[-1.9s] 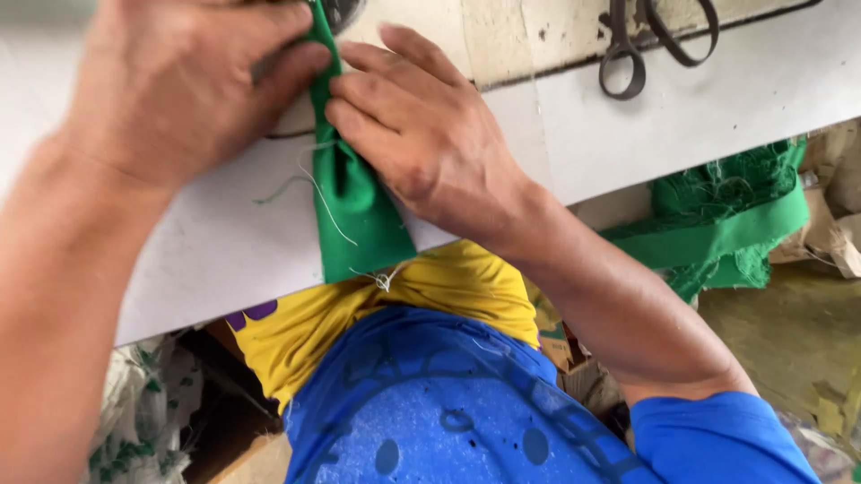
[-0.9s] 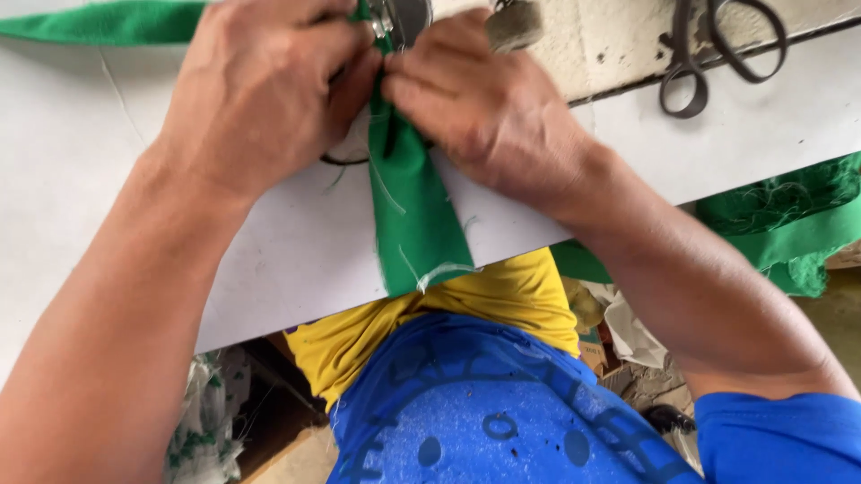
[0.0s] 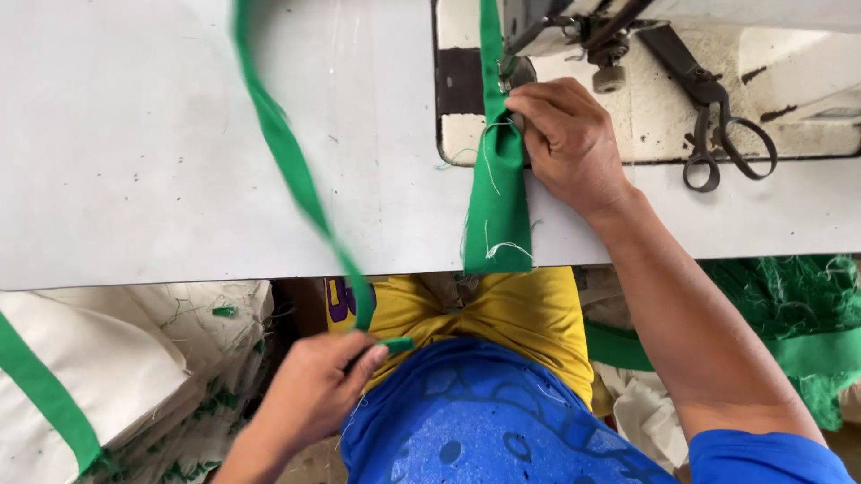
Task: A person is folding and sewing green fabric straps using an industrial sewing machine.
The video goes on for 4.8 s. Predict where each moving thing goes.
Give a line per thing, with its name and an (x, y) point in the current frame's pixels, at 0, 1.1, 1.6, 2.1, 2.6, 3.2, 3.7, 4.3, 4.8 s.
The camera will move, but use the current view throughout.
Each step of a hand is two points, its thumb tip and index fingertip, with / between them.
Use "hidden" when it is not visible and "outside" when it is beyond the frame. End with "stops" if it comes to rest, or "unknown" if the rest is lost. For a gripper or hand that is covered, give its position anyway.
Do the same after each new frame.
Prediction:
long green fabric strap: (500, 161) (513, 167) (499, 175) (484, 213) (504, 279) (505, 300) (478, 299) (490, 306) (488, 309)
left hand: (386, 354)/(368, 369) (283, 428)/(276, 405) (348, 402)/(342, 410) (340, 246)/(325, 205) (475, 293)/(497, 295) (528, 402)/(513, 369) (501, 414)/(499, 375) (521, 401)/(521, 388) (482, 393)/(481, 394)
right hand: (526, 108)/(508, 102) (544, 108)/(517, 101) (554, 137)/(548, 122) (480, 304)/(482, 306) (510, 377)/(493, 402) (571, 335)/(549, 362) (518, 320)/(538, 338) (519, 398)/(518, 392) (513, 395)/(520, 409)

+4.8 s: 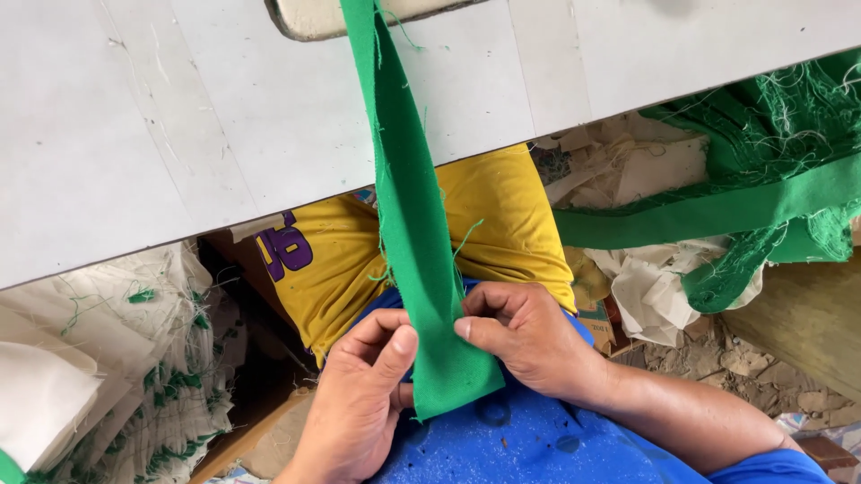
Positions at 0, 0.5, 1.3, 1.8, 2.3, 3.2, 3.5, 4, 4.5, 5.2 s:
long green fabric strap: (414, 229) (417, 234) (416, 235) (420, 217) (424, 190) (417, 191) (413, 194) (416, 209) (425, 223) (424, 221)
left hand: (412, 332)/(417, 330) (435, 340)/(428, 351) (466, 349)/(431, 311) (430, 344)/(426, 337) (399, 107)/(418, 103) (363, 111)/(376, 142) (409, 145)/(401, 142) (407, 196)/(402, 176) (417, 205)/(412, 188) (424, 191)/(411, 169)
right hand: (456, 322)/(466, 335) (449, 335)/(466, 348) (466, 350)/(437, 334) (432, 333)/(431, 309) (484, 317)/(458, 306) (495, 287)/(482, 282) (489, 296)/(473, 288) (496, 304)/(479, 296) (494, 304)/(481, 292) (485, 291)/(477, 283)

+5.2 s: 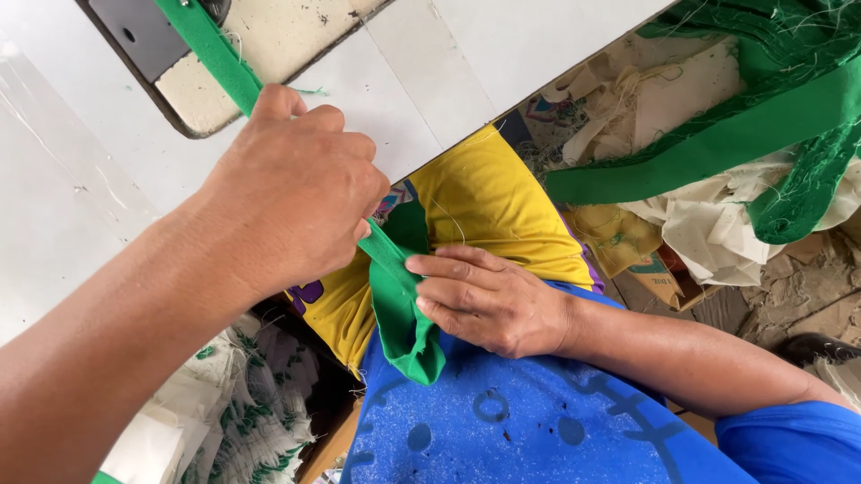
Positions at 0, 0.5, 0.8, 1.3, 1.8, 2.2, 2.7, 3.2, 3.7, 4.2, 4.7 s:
long green fabric strap: (382, 250) (327, 198) (328, 193) (326, 199) (309, 208) (314, 210) (322, 213) (328, 215) (333, 213) (329, 215) (331, 220)
left hand: (363, 228)/(345, 212) (201, 77)/(231, 86) (203, 81)/(245, 100) (270, 122)/(259, 52) (241, 87)/(201, 39) (246, 100)/(240, 104) (227, 80)/(226, 104) (230, 89)/(232, 125) (247, 108)/(273, 107) (266, 88)/(249, 109) (287, 146)/(242, 98)
right hand: (436, 314)/(426, 308) (438, 313)/(418, 304) (434, 318)/(414, 305) (422, 335)/(402, 326) (396, 350)/(382, 332) (410, 361)/(389, 342) (412, 358)/(396, 339) stops

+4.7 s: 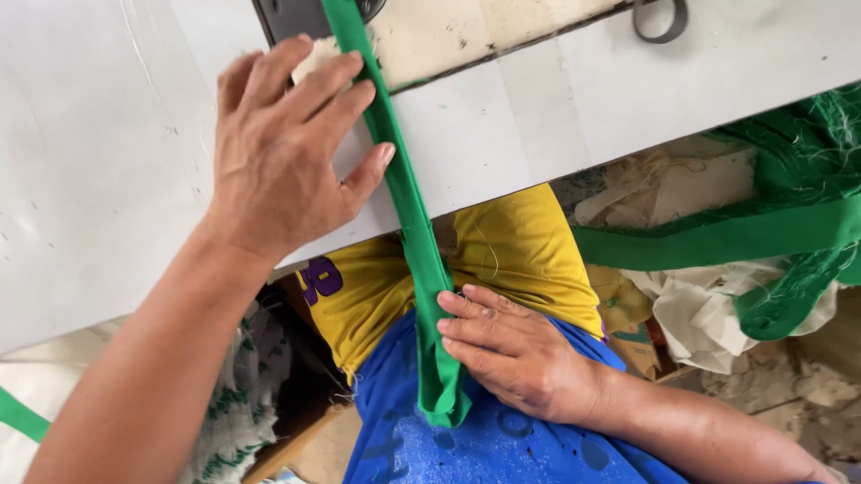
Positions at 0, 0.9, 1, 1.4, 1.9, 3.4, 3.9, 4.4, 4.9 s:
long green fabric strap: (414, 222) (393, 177) (395, 182) (389, 205) (395, 174) (369, 113) (353, 109) (357, 117) (342, 122)
left hand: (388, 143)/(366, 89) (367, 70)/(344, 45) (388, 117)/(362, 85) (384, 130)/(374, 101) (413, 164)/(386, 139) (381, 107)/(363, 92) (322, 31)/(337, 34) (338, 70)/(355, 63) unknown
right hand: (464, 369)/(446, 349) (428, 283)/(409, 271) (425, 287)/(410, 272) (424, 293)/(404, 275) (427, 286)/(408, 272) (390, 160)/(377, 153) (361, 79)/(350, 73) (366, 86)/(359, 87) (378, 79)/(365, 76)

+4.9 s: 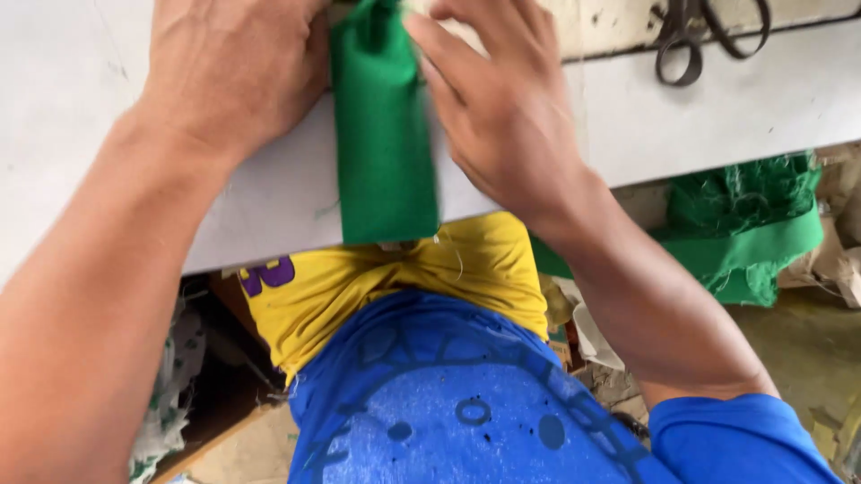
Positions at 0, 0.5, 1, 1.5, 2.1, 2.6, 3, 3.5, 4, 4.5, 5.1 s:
long green fabric strap: (379, 108) (380, 161) (410, 224) (408, 268) (418, 283) (415, 275) (416, 273) (424, 286) (426, 296) (423, 291) (421, 300)
right hand: (431, 70)/(417, 62) (390, 287)/(393, 278) (456, 297)/(456, 313) (487, 334)/(458, 322) (439, 358)/(447, 376) (435, 372)/(439, 387) (441, 365)/(453, 379) (453, 372)/(472, 391) (451, 404)/(480, 419) (443, 402)/(472, 418) (467, 404)/(455, 401)

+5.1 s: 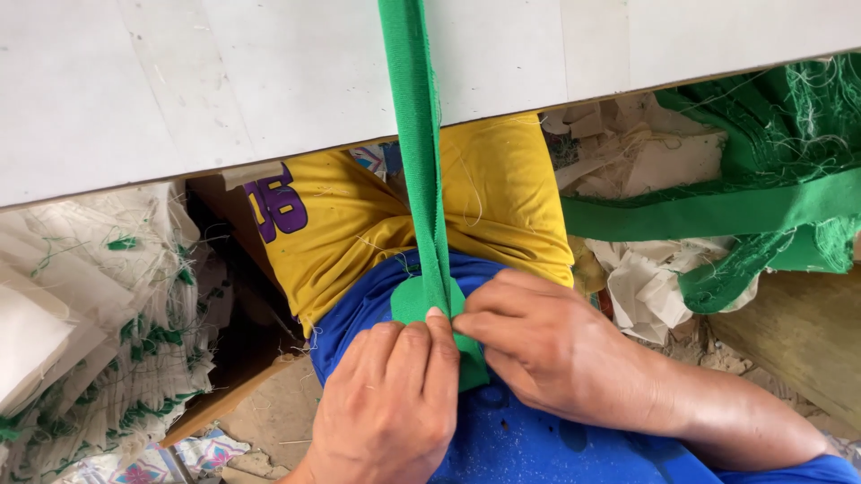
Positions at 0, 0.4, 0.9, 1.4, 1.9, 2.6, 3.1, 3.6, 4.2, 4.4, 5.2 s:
long green fabric strap: (426, 208) (436, 181) (438, 178) (447, 167) (441, 171) (438, 112) (447, 126) (453, 153) (450, 149) (447, 149) (455, 162)
left hand: (438, 329)/(437, 310) (436, 327)/(444, 296) (403, 95)/(372, 114) (393, 88)/(371, 123) (396, 97)/(394, 117) outside outside (444, 69)/(395, 105) (417, 115)/(439, 109) (403, 124)/(418, 118) (413, 97)/(389, 123)
right hand: (477, 324)/(464, 321) (469, 311)/(445, 290) (472, 301)/(450, 301) (481, 281)/(485, 286) (489, 295)/(473, 280) (475, 289)/(458, 276) (523, 340)/(502, 336) (480, 297)/(483, 307) (462, 296)/(473, 294) (465, 298)/(478, 297) (473, 286)/(482, 296)

